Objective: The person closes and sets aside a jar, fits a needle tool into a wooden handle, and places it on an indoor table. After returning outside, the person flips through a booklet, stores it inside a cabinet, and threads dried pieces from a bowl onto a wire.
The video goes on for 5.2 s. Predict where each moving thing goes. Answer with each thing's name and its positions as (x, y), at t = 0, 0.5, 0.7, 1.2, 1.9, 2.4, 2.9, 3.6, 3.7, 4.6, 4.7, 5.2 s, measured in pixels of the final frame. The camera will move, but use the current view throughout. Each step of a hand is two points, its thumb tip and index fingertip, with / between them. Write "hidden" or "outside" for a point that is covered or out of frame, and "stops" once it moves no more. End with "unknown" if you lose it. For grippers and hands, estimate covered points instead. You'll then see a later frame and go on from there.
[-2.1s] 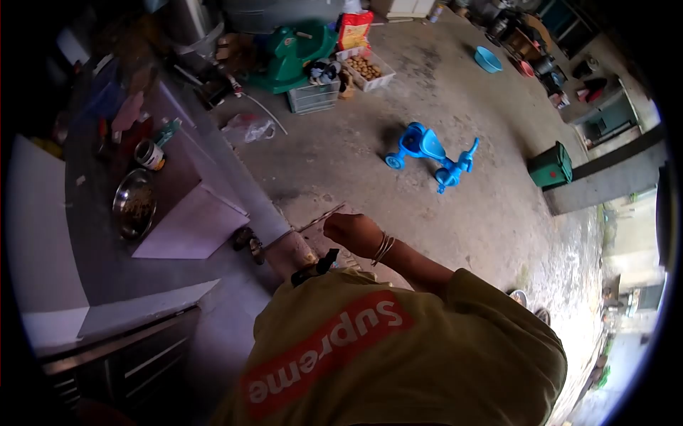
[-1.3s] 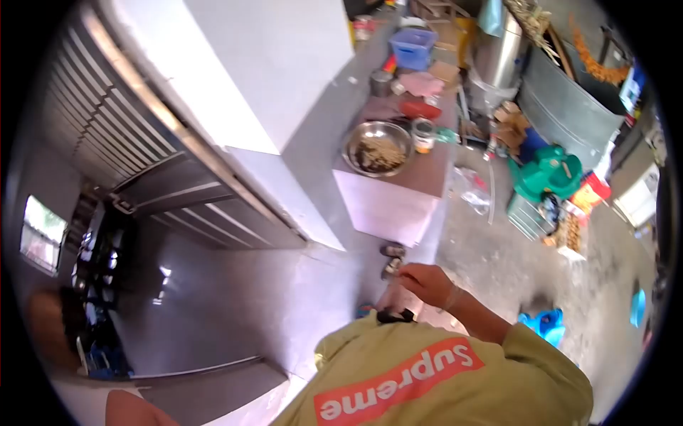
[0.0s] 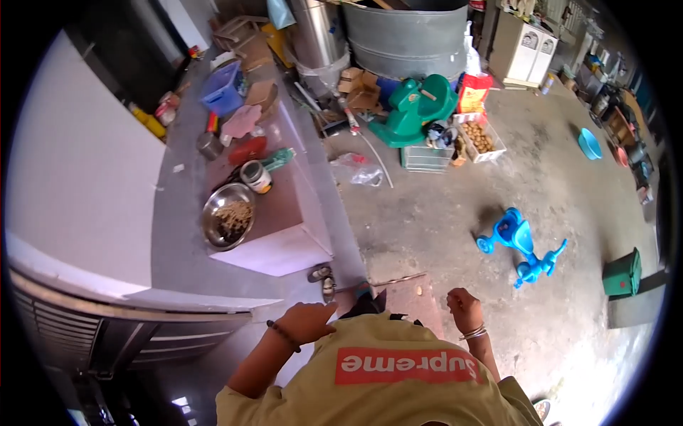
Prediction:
tan paper booklet: (260, 94) (260, 94) (260, 94) (260, 94) (260, 94) (260, 94) (260, 94) (259, 100) (256, 94) (251, 92) (258, 99) (265, 116)
left hand: (331, 329)/(335, 305) (328, 247)/(326, 228) (342, 222)/(335, 207) (396, 174)/(387, 167) (334, 152)/(325, 149) (317, 134)/(307, 135) (317, 123)/(311, 127) (318, 134)/(311, 140) (316, 133)/(310, 139) (284, 112)/(267, 111) (275, 113)/(260, 111) (271, 127)/(271, 124)
right hand: (449, 299)/(451, 297) (417, 211)/(418, 209) (415, 179)/(416, 177) (420, 139)/(419, 140) (340, 113)/(339, 113) (303, 102)/(302, 103) (296, 96)/(295, 97) (267, 81)/(270, 83) (262, 73)/(262, 75) (255, 65)/(254, 66) (255, 70)/(253, 71) (267, 84)/(260, 96)

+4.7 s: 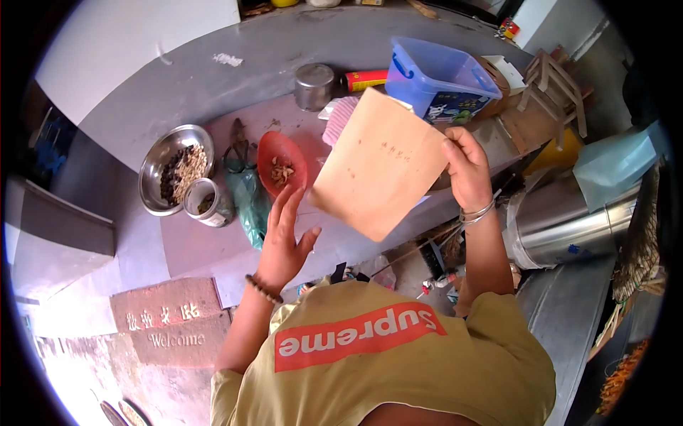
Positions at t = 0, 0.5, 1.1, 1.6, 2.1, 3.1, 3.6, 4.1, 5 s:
tan paper booklet: (379, 164) (331, 194) (336, 194) (303, 212) (290, 221) (334, 232) (375, 243) (374, 240) (391, 268)
left hand: (312, 229)/(302, 192) (289, 220)/(302, 216) (306, 225)/(320, 211) (285, 234)/(312, 222) (276, 245)/(301, 232) (327, 257)/(342, 241) (366, 278)/(357, 255) (347, 294)/(334, 267) (241, 261)/(248, 256)
right hand: (443, 141)/(441, 137) (391, 191)/(364, 177) (373, 215)/(361, 199) (384, 211)/(364, 203) (372, 217)/(347, 212) (415, 229)/(389, 228) (417, 249)/(402, 238) (410, 262)/(403, 256) (424, 282)/(427, 280)

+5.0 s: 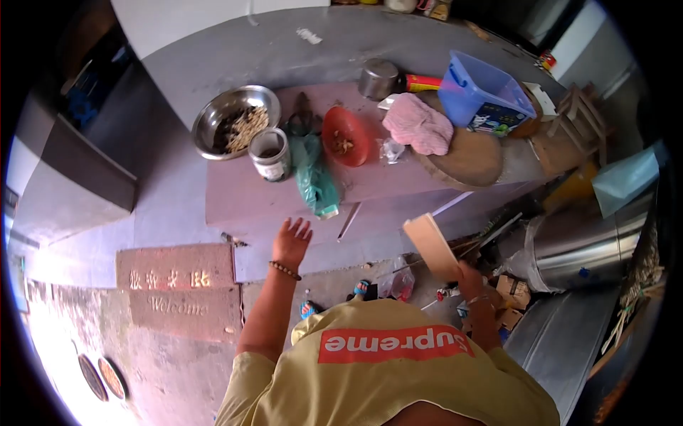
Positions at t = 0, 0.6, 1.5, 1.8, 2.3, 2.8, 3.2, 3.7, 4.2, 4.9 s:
tan paper booklet: (431, 247) (427, 263) (429, 277) (446, 283) (434, 267) (413, 263) (358, 259) (351, 236) (388, 285) (369, 279)
purple cabinet door: (272, 232) (272, 232) (272, 232) (288, 228) (294, 224) (286, 255) (260, 279) (248, 282) stops
purple cabinet door: (386, 215) (386, 215) (386, 215) (386, 215) (386, 215) (386, 215) (386, 215) (373, 239) (430, 236) (435, 230)
left hand: (287, 220)/(293, 218) (247, 216)/(256, 220) (318, 220)/(328, 220) (320, 208)/(337, 204) (311, 229)/(343, 226) (303, 284)/(328, 283) (270, 354)/(277, 347) (264, 341)/(252, 344) (266, 344)/(252, 343) (264, 329)/(252, 328)
right hand: (456, 268)/(458, 267) (450, 279)/(448, 278) (453, 291)/(452, 286) (469, 297)/(467, 289) (461, 278)/(459, 271) (440, 268)/(438, 262) (383, 249)/(385, 246) (365, 226)/(363, 222) (407, 285)/(411, 280) (386, 277)/(392, 274)

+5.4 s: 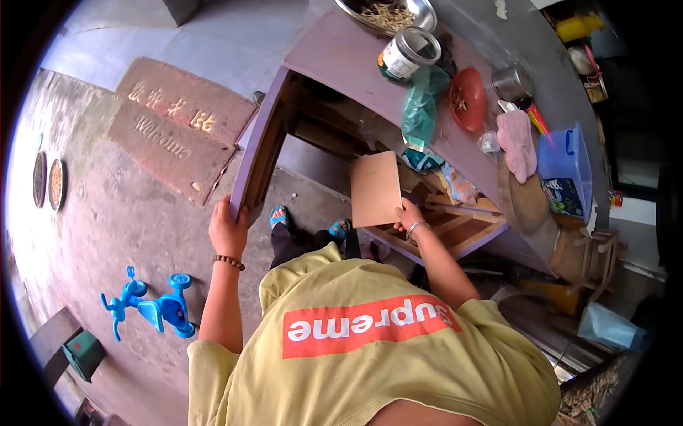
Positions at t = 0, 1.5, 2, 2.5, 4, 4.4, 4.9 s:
tan paper booklet: (376, 189) (357, 129) (362, 127) (359, 131) hidden hidden hidden
purple cabinet door: (261, 144) (249, 130) (252, 128) (250, 127) (287, 136) (382, 155) (443, 166)
left hand: (240, 207)/(229, 196) (229, 207)/(221, 192) (230, 207)/(223, 194) (230, 207)/(222, 194) (261, 226)/(248, 200) (353, 221)/(338, 185) (409, 188)/(403, 159)
right hand: (394, 209)/(392, 207) (368, 144)/(370, 141) (376, 137)/(381, 134) (371, 149)/(366, 147) (337, 254)/(338, 252) (376, 255)/(375, 256) (434, 262)/(427, 259)

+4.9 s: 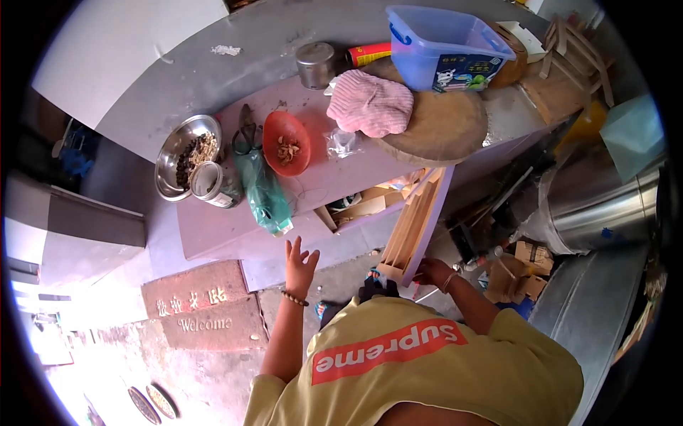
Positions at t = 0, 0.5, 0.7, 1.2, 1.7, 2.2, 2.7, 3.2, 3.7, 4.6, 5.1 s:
purple cabinet door: (272, 252) (265, 241) (245, 243) (203, 241) stops
purple cabinet door: (416, 226) (398, 210) (382, 204) (372, 203) (345, 218) stops
red plastic bowl: (286, 143) (286, 143) (286, 143) (286, 143) (286, 143) (285, 144) (315, 127) (276, 183) (246, 245) (264, 232) (268, 232)
left hand: (317, 254)/(297, 237) (321, 253)/(301, 237) (323, 252)/(301, 233) (316, 250)/(304, 228) (308, 252)/(303, 237) (312, 261)/(305, 250) (289, 248)/(290, 239) (256, 215)/(283, 190) (247, 267)/(248, 244) (261, 257)/(266, 236) unknown
right hand: (417, 265)/(413, 266) (382, 239)/(380, 239) (368, 222)/(369, 218) (360, 218)/(362, 212) (352, 167)/(349, 148) (314, 172)/(302, 160) (343, 163)/(342, 147) (325, 225)/(312, 206) (312, 184)/(301, 158) (311, 183)/(307, 170) (292, 191)/(298, 190)

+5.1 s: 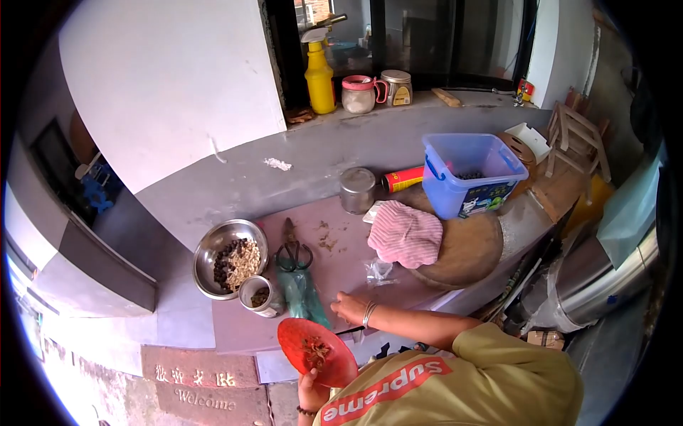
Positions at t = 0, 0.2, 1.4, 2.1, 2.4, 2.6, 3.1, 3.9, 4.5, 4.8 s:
red plastic bowl: (318, 349) (321, 349) (346, 287) stops
thin metal wire: (333, 304) (341, 293) (374, 297) (386, 296) (384, 303) (385, 303) (390, 289) (410, 281) (399, 291) (397, 289)
right hand: (333, 310)/(337, 309) (344, 294)/(346, 292) (371, 306)/(372, 298) (387, 316)/(379, 299) (391, 320)/(381, 306) (393, 323)/(385, 306) (392, 319)/(388, 284) (410, 291)/(404, 277) (406, 302)/(393, 288) (403, 310)/(393, 285)

